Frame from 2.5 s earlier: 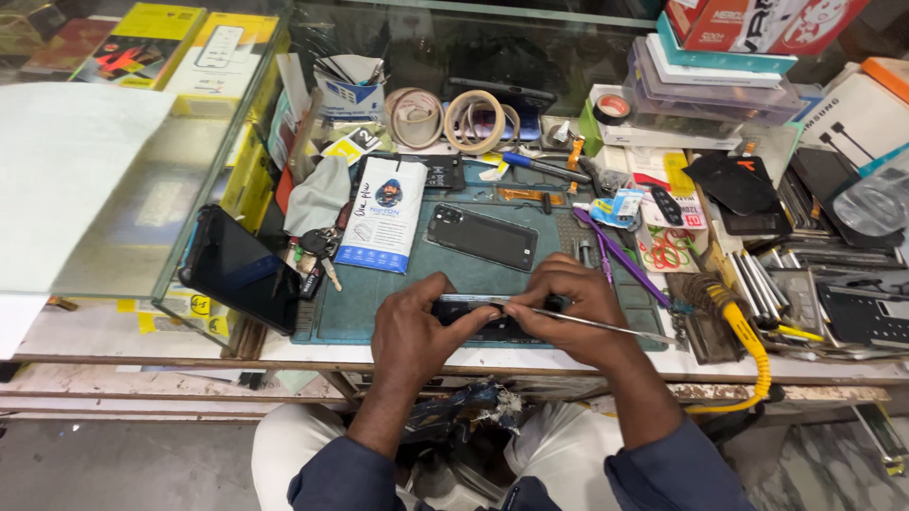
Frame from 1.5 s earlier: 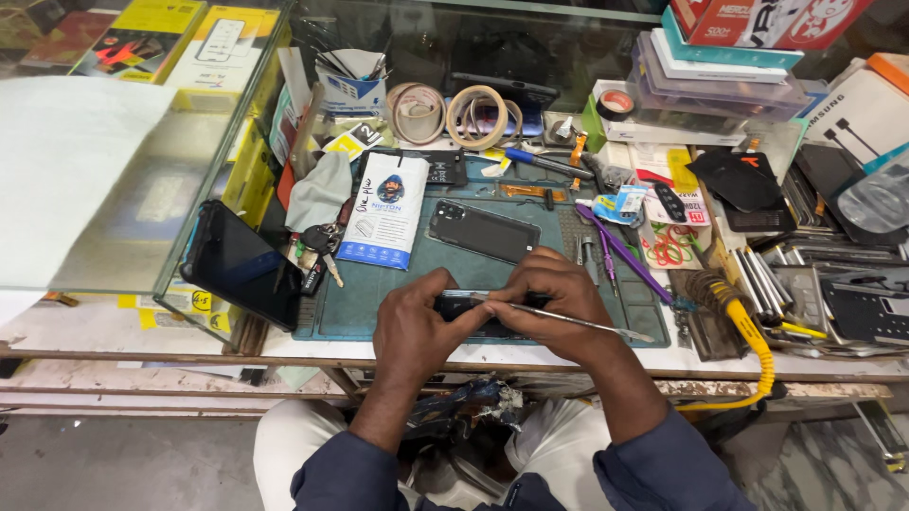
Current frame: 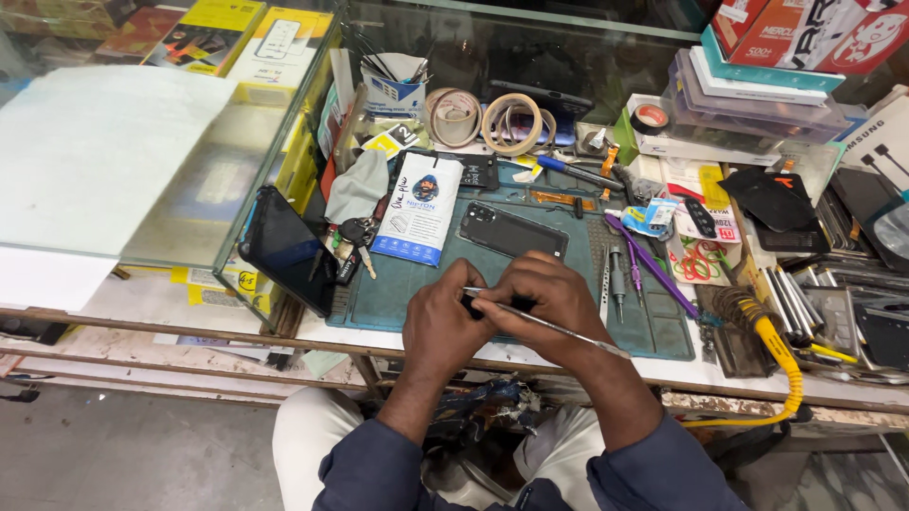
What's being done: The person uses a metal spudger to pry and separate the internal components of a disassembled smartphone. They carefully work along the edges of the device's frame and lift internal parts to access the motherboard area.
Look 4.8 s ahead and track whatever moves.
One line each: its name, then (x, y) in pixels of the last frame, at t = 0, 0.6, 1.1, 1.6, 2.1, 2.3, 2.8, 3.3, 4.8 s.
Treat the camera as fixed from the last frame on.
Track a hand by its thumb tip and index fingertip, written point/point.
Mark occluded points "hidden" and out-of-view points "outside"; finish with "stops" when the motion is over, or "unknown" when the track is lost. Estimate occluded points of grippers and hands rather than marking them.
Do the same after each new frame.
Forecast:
thin metal spudger: (547, 324) (576, 320) (558, 309) (561, 302) (560, 309) (559, 309) (561, 304) stops
left hand: (504, 300)/(476, 285) (502, 316)/(483, 297) stops
right hand: (482, 314)/(494, 304) (516, 310)/(523, 301) (487, 306)/(495, 295) (488, 300)/(489, 287) (485, 302)/(486, 292) (484, 304)/(485, 293) (486, 299)/(491, 293) stops

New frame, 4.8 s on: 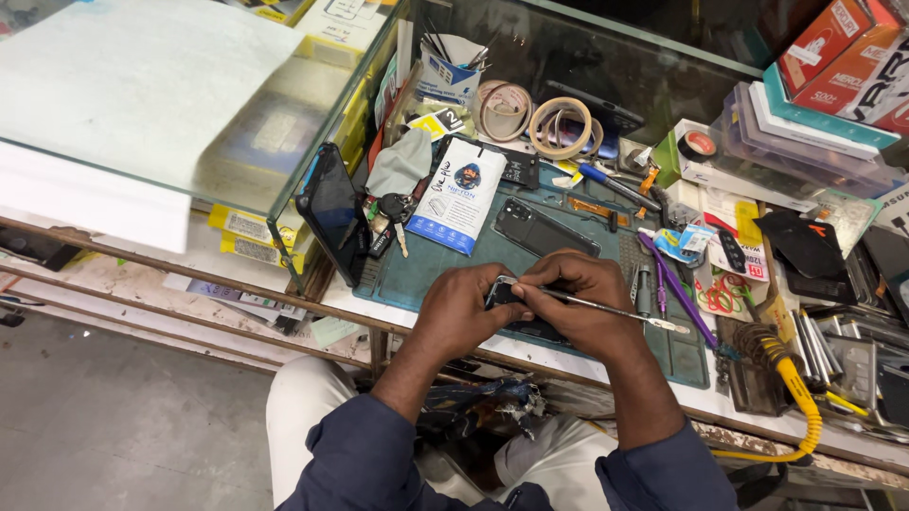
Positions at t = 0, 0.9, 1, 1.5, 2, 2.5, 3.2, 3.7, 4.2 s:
thin metal spudger: (599, 307) (584, 317) (583, 317) (587, 315) (587, 312) (597, 315) stops

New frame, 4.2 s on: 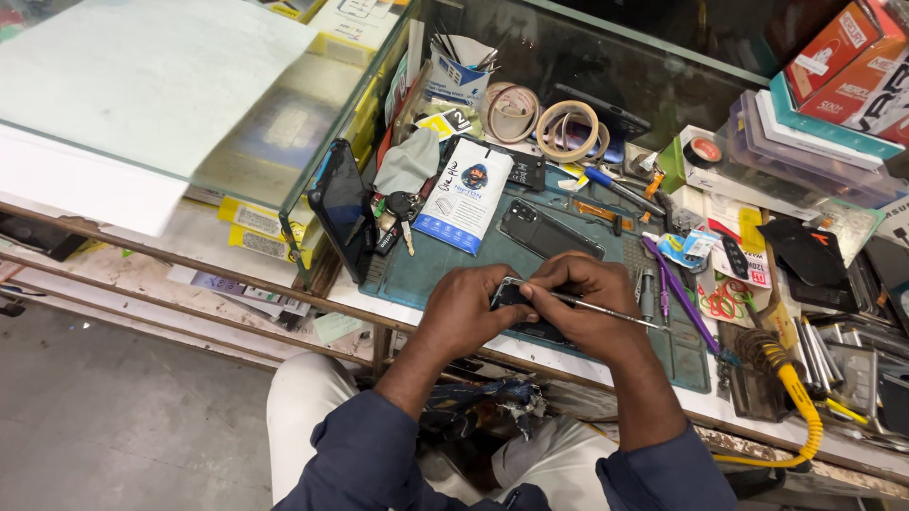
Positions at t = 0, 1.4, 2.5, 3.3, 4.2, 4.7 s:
thin metal spudger: (606, 311) (591, 326) (601, 323) (598, 318) stops

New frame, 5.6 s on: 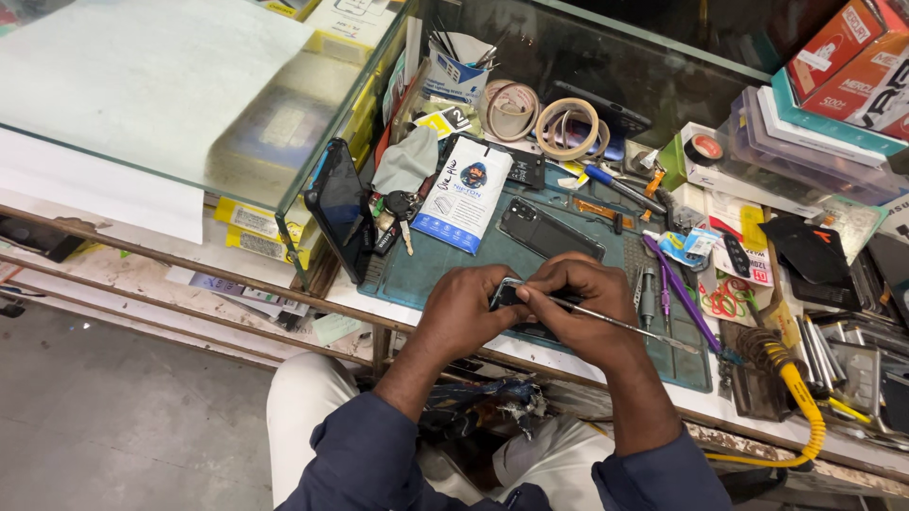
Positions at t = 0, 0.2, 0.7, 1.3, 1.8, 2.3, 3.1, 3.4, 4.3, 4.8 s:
disassembled smartphone frame: (538, 311) (537, 310) (538, 311) (544, 311) (547, 315) (547, 317) (551, 318) (553, 318) (497, 450) (503, 447)
thin metal spudger: (608, 319) (607, 318) (603, 318) (600, 359) (591, 357) (589, 356) (585, 353) (589, 349) (626, 410) (615, 389)
left hand: (531, 314)/(512, 297) (527, 313)/(514, 296) (529, 314)/(511, 298) (539, 320)/(515, 294) (506, 288)/(525, 283) (499, 297)/(496, 282) (484, 300)/(483, 301) (501, 317)/(469, 308) (504, 384)/(516, 389) (550, 480)/(494, 361)
right hand: (523, 294)/(537, 297) (519, 294)/(531, 292) (519, 297)/(532, 294) (551, 305)/(553, 284) (548, 311)/(554, 289) (547, 310)/(555, 289) (545, 305)/(552, 285) (550, 305)/(556, 286) (583, 350)/(571, 319) (577, 356)/(579, 340)

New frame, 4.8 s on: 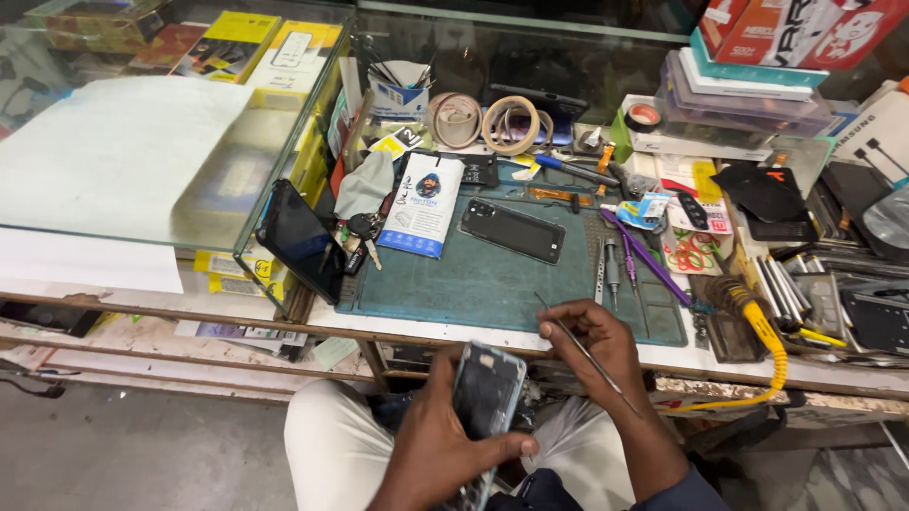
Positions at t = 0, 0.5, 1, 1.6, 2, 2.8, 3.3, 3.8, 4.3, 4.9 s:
disassembled smartphone frame: (480, 423) (460, 370) (469, 378) (476, 377) (476, 377) (475, 377) (476, 378) (475, 377) (471, 375) (483, 313)
thin metal spudger: (588, 355) (582, 360) (576, 369) (572, 368) (576, 369) (573, 368) (580, 372) (579, 341) (532, 334) (611, 341)
left hand: (525, 445)/(464, 347) (494, 376)/(437, 282) (506, 368)/(431, 292) (510, 370)/(434, 291) (509, 371)/(434, 291) (508, 370)/(434, 291) (506, 372)/(434, 293) (505, 370)/(433, 290) (505, 369)/(435, 288) (500, 348)/(495, 272)
right hand: (547, 330)/(548, 316) (548, 338)/(543, 321) (542, 353)/(539, 343) (535, 349)/(536, 339) (539, 352)/(538, 340) (535, 349)/(535, 339) (537, 354)/(539, 340) (543, 323)/(535, 308) (508, 314)/(517, 311) (581, 310)/(584, 295)

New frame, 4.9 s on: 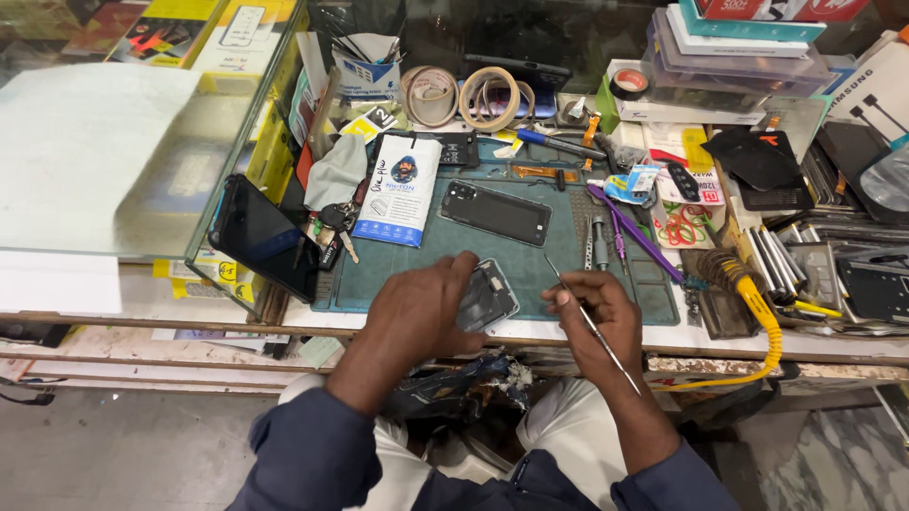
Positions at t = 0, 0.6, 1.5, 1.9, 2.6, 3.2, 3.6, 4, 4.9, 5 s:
disassembled smartphone frame: (457, 305) (477, 272) stops
thin metal spudger: (592, 325) (597, 330) (592, 235) (584, 239) (579, 234) (582, 232) (578, 236) (578, 237) (579, 246) (585, 249)
left hand: (477, 341)/(468, 261) (498, 308)/(500, 236) (497, 305)/(496, 253) (494, 304)/(491, 253) stops
right hand: (561, 295)/(563, 278) (566, 301)/(566, 284) (569, 252)/(561, 260) (551, 270)/(551, 268) (548, 269)/(548, 270) (547, 267)/(548, 268) (544, 272)/(544, 273) (540, 277)/(542, 277) stops

